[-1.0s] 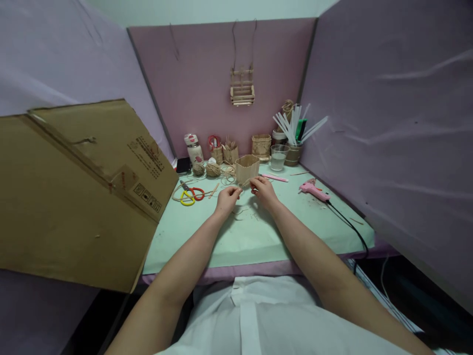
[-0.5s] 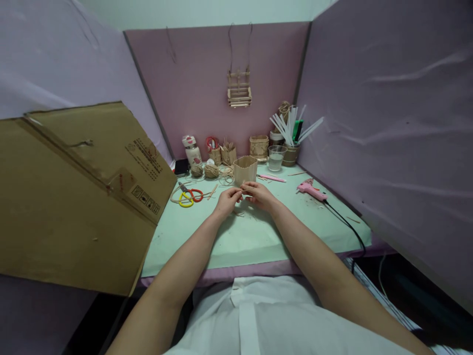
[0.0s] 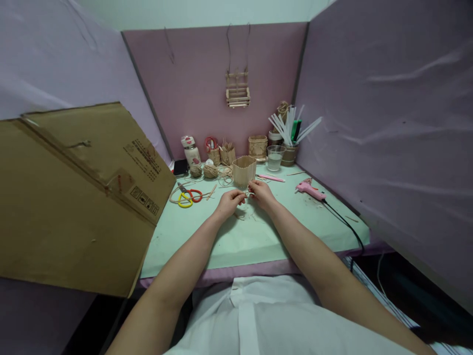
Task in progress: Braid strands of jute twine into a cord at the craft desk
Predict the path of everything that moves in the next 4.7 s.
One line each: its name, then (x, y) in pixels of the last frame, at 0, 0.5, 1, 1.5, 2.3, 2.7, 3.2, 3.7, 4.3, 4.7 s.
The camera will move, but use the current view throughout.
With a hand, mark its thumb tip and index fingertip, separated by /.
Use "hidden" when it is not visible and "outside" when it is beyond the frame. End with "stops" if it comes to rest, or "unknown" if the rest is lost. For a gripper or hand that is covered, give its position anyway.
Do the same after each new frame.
braided jute twine strands: (246, 196) (239, 194) (237, 194) (239, 194) (237, 193) (237, 193) (238, 194) (236, 194) (235, 197) (241, 197)
left hand: (247, 195)/(247, 198) (238, 189)/(240, 191) (235, 191)/(238, 191) (238, 192)/(241, 195) (236, 191)/(236, 193) (236, 191)/(236, 193) (240, 190)/(238, 191) (237, 189)/(236, 190) (239, 190)/(236, 191) (241, 195)/(242, 199)
right hand: (247, 181)/(250, 185) (245, 184)/(246, 189) (238, 189)/(237, 191) stops

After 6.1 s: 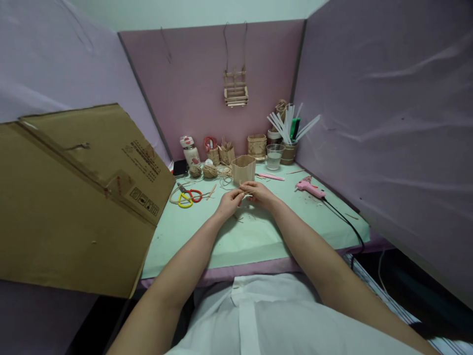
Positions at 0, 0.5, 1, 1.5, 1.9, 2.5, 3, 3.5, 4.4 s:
left hand: (245, 194)/(247, 199) (248, 197)/(250, 202) (251, 200)/(254, 204) (248, 196)/(252, 199) (234, 189)/(238, 191) (236, 191)/(240, 193) (238, 191)/(241, 194) (239, 191)/(240, 195) (237, 190)/(237, 190)

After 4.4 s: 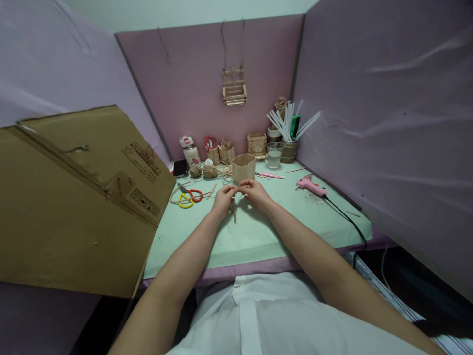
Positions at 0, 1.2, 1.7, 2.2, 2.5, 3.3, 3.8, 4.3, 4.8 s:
braided jute twine strands: (236, 194) (232, 201) (237, 193) (247, 197) (247, 196) (242, 192) (247, 194) (237, 192) (237, 192)
left hand: (238, 189)/(237, 189) (236, 189)/(234, 191) (239, 191)/(237, 191) (246, 196)/(247, 201) (246, 194)/(249, 199) (243, 190)/(245, 195) (248, 192)/(250, 196) (239, 190)/(242, 189) (237, 190)/(240, 191)
right hand: (238, 188)/(241, 185) (235, 189)/(235, 191) (238, 187)/(239, 190) (248, 182)/(249, 186) (250, 178)/(251, 183) (242, 182)/(246, 186) (252, 177)/(253, 185) (239, 189)/(239, 189) (238, 187)/(240, 190)

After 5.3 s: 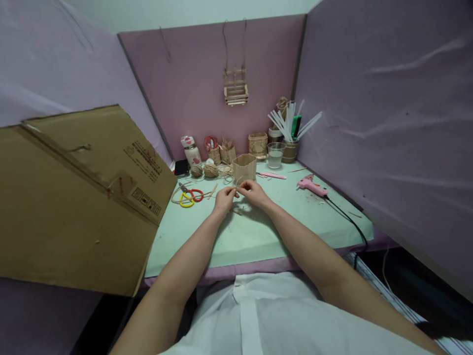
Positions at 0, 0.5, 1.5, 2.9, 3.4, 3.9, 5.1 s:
right hand: (238, 188)/(240, 190) (241, 187)/(241, 189) (238, 188)/(239, 191) (238, 188)/(238, 190) (237, 189)/(238, 189) (238, 188)/(241, 189) (248, 179)/(251, 181)

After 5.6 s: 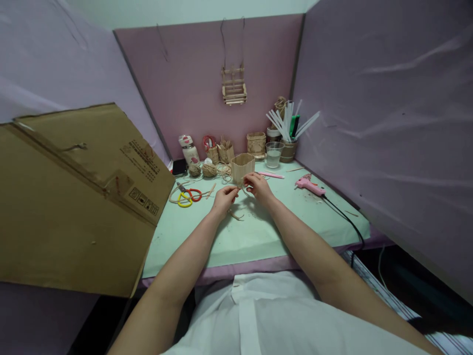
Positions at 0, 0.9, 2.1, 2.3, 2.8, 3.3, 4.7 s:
right hand: (247, 177)/(246, 179) (240, 186)/(238, 186) (240, 183)/(240, 185) (241, 181)/(242, 184) (240, 183)/(241, 186) (239, 184)/(241, 186) (238, 184)/(237, 186)

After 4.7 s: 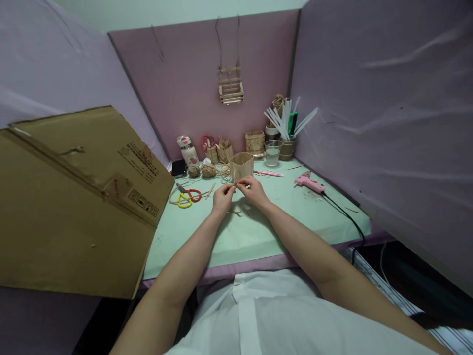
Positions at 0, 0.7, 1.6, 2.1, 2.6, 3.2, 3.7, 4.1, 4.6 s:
left hand: (235, 186)/(237, 188) (242, 191)/(242, 194) (235, 189)/(238, 187) (234, 189)/(237, 190) (238, 188)/(236, 190) (229, 184)/(225, 186) (239, 188)/(236, 188) (240, 187)/(239, 190) (237, 185)/(236, 188)

